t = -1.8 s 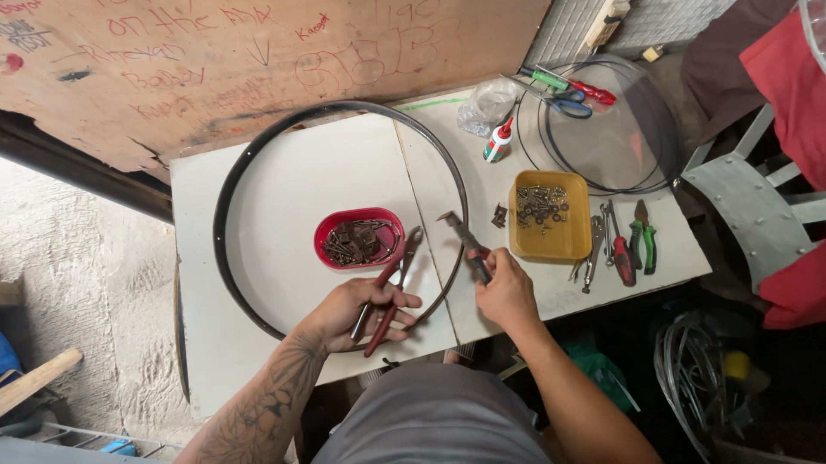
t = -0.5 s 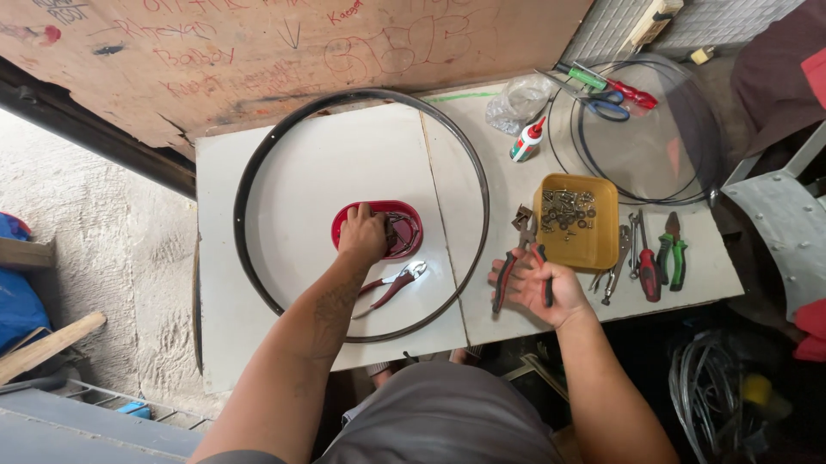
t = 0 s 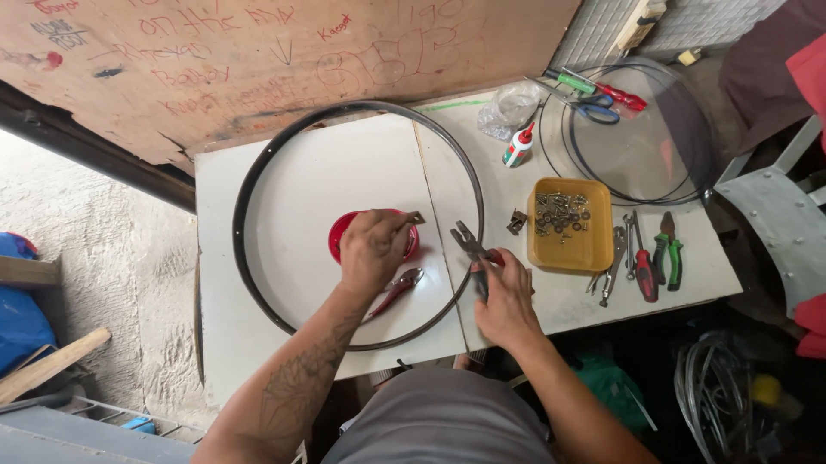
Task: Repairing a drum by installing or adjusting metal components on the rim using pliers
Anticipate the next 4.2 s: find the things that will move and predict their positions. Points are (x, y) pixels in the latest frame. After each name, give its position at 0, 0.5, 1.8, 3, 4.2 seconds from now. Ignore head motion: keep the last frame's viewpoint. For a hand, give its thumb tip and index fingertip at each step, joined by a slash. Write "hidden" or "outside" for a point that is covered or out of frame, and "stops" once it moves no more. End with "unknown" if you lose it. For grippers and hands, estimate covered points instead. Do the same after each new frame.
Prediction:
maroon-handled slip-joint pliers: (394, 291) hidden (390, 291) (425, 288) (416, 288)
red-and-black-handled pliers: (479, 263) (469, 257) (494, 253) (503, 245) (489, 247)
small rusty metal clip: (414, 218) (430, 225) (473, 213) (465, 222) (448, 222)
left hand: (409, 223)/(408, 217) (424, 228)/(424, 228) (375, 316)/(374, 289) (416, 322)/(431, 321) (413, 287)/(407, 317)
right hand: (482, 300)/(478, 259) (478, 298)/(468, 253) (494, 288)/(501, 250) (516, 265)/(517, 237) (507, 265)/(504, 239)

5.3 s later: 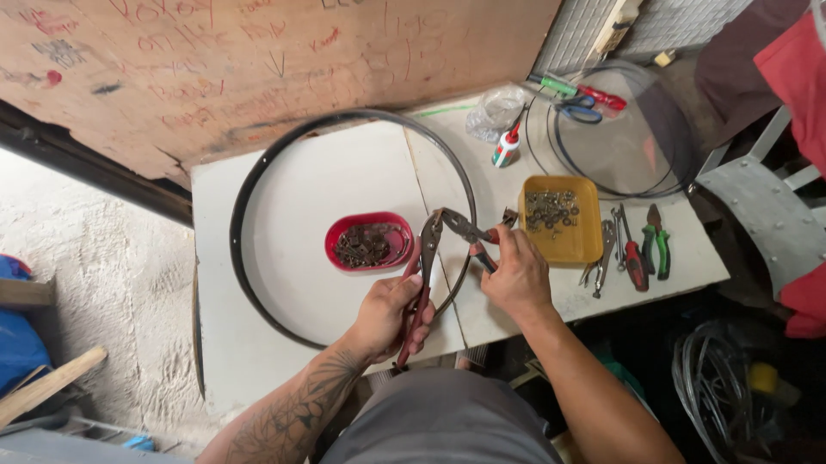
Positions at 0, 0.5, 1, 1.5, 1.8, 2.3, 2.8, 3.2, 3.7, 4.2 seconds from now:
maroon-handled slip-joint pliers: (419, 281) (436, 260) (420, 237) (374, 291) (370, 285) (383, 273) stops
red-and-black-handled pliers: (478, 241) (472, 263) (478, 269) (509, 263) (506, 258) (513, 255) (513, 268) (467, 253) (461, 248) (463, 245)
small rusty metal clip: (439, 213) (443, 230) (448, 240) (509, 215) (508, 215) hidden hidden hidden hidden hidden
small rusty metal clip: hidden hidden hidden hidden hidden hidden hidden (388, 226) (422, 213) (424, 217)
left hand: (420, 281)/(422, 302) (418, 280)/(422, 297) (398, 291)/(423, 300) (378, 322)/(374, 315) (381, 311)/(382, 299) (385, 258)/(381, 251) (374, 238)/(372, 242) (382, 224)/(382, 217) (411, 213)/(413, 204) (417, 222)/(419, 219)
right hand: (480, 249)/(493, 232) (476, 294)/(487, 269) (490, 300)/(491, 289) (505, 285)/(494, 264) (514, 272)/(498, 247) (534, 263)/(503, 245) (524, 295)/(499, 266) (471, 301)/(464, 260) (476, 285)/(457, 250) (475, 282)/(458, 245)

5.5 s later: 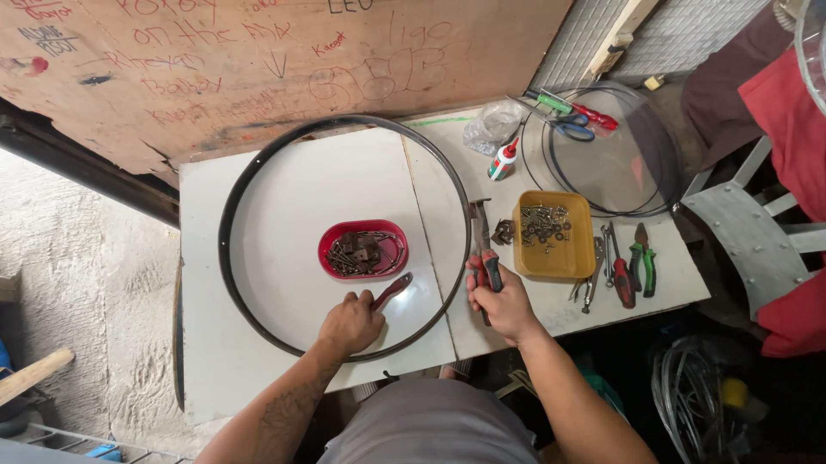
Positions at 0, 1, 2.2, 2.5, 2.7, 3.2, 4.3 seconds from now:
maroon-handled slip-joint pliers: (378, 302) (418, 293) (408, 299) (409, 295) (409, 295) (407, 292) (361, 300)
red-and-black-handled pliers: (483, 255) (491, 248) (483, 251) (481, 248) (479, 247) (490, 241) (502, 276)
small rusty metal clip: (479, 202) (455, 225) (444, 230) (441, 223) (440, 222) (450, 211) (502, 230)
left hand: (377, 316)/(368, 309) (396, 345)/(424, 334) (408, 305)/(399, 334) (408, 301)/(404, 333) (410, 301)/(408, 333) (406, 293)/(406, 317) (351, 322)/(355, 307)
right hand: (475, 293)/(467, 267) (500, 266)/(510, 238) (495, 266)/(502, 244) (493, 263)/(498, 235) (487, 258)/(497, 235) (501, 270)/(508, 231) (513, 320)/(497, 272)

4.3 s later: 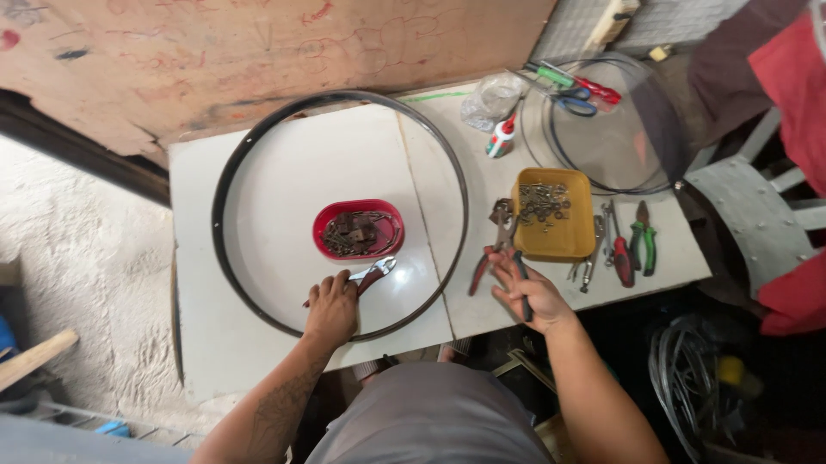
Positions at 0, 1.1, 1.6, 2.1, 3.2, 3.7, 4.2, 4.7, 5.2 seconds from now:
maroon-handled slip-joint pliers: (360, 281) (363, 284) hidden hidden (361, 280) (375, 251) (402, 266) (401, 271) (389, 277)
red-and-black-handled pliers: (502, 255) (466, 261) (449, 259) (453, 259) (467, 242) (458, 226) (466, 219) (471, 222) (466, 226)
small rusty metal clip: hidden (388, 233) (408, 237) (415, 238) (455, 201) (440, 187) (434, 195) (435, 202) (422, 207)
left hand: (350, 302)/(354, 288) (384, 238)/(391, 231) (399, 240)/(395, 230) (407, 241)/(405, 238) (360, 290)/(351, 296) (386, 278)/(394, 272) (385, 321)/(419, 292) (392, 318)/(413, 306) (388, 303)/(390, 314)
right hand: (512, 299)/(497, 252) (472, 312)/(454, 271) (461, 291)/(448, 265) (467, 284)/(454, 262) (461, 266)/(465, 245) (454, 244)/(458, 223) (462, 230)/(469, 214) (473, 229)/(481, 213) (478, 233)/(482, 215)

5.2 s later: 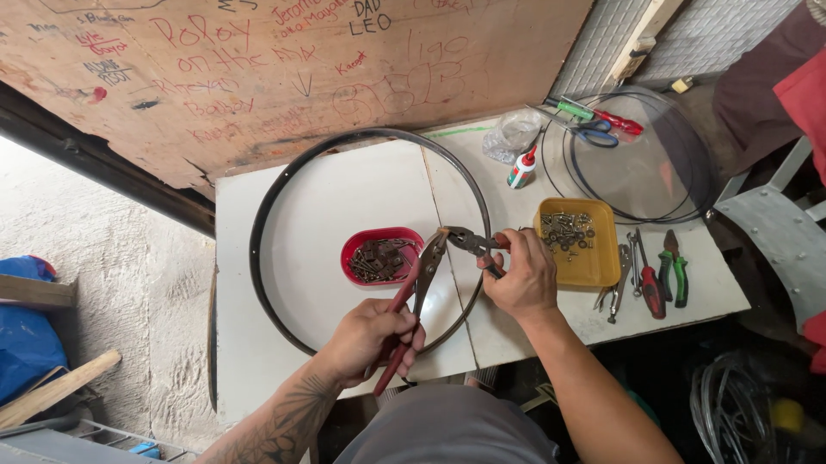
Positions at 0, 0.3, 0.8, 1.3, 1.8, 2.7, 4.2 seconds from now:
maroon-handled slip-joint pliers: (412, 299) (413, 307) (418, 301) (426, 298) (389, 305) (382, 302) (367, 303)
red-and-black-handled pliers: (485, 250) (482, 253) (481, 248) (489, 261) (520, 288) (524, 298) (452, 276)
small rusty metal clip: (443, 232) (438, 235) (437, 230) (454, 233) (523, 235) hidden hidden
left hand: (411, 323)/(412, 335) (415, 304)/(418, 348) (422, 301)/(426, 344) (430, 298)/(427, 324) (376, 325)/(380, 321) (381, 292)/(377, 291) (410, 257)/(408, 255)
right hand: (497, 257)/(501, 239) (497, 259)/(496, 243) (493, 252)/(493, 240) (499, 278)/(500, 254) (514, 310)/(513, 296) (530, 335)/(510, 307) (462, 312)/(454, 281)

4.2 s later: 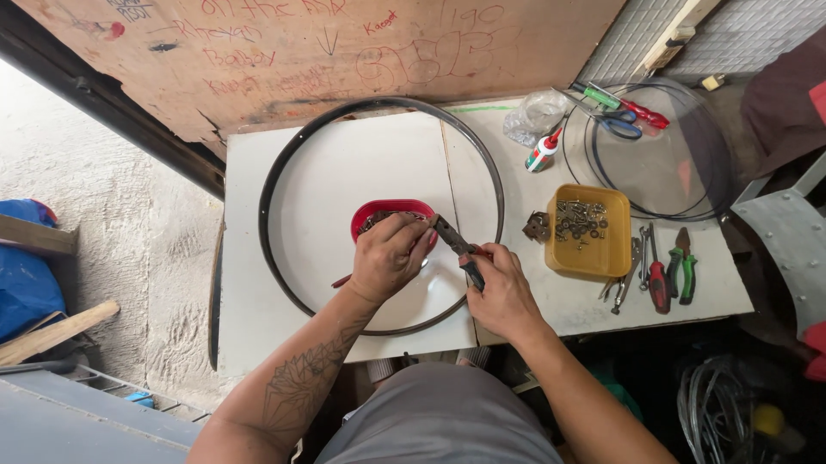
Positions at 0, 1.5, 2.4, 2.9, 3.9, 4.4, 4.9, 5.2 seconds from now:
maroon-handled slip-joint pliers: (383, 271) (432, 276) (387, 282) (388, 280) (391, 272) (382, 245) (436, 268) (454, 271)
red-and-black-handled pliers: (466, 254) (523, 234) (538, 239) (538, 250) (529, 243) (548, 240) (535, 230) (532, 233)
small rusty metal clip: (432, 220) (484, 208) (511, 203) (515, 215) (503, 212) (524, 208) (504, 198) (497, 205)
left hand: (430, 229)/(429, 226) (429, 307)/(444, 307) (371, 295)/(372, 291) (387, 274)/(384, 279) (402, 269)/(400, 279) (391, 281)/(370, 279) (443, 308)/(456, 289) (451, 304)/(458, 304)
right hand: (473, 290)/(467, 258) (529, 247)/(540, 219) (535, 268)/(552, 234) (535, 277)/(550, 244) (524, 274)/(539, 240) (538, 266)/(559, 231) (533, 256)/(549, 218) (534, 257)/(548, 219)

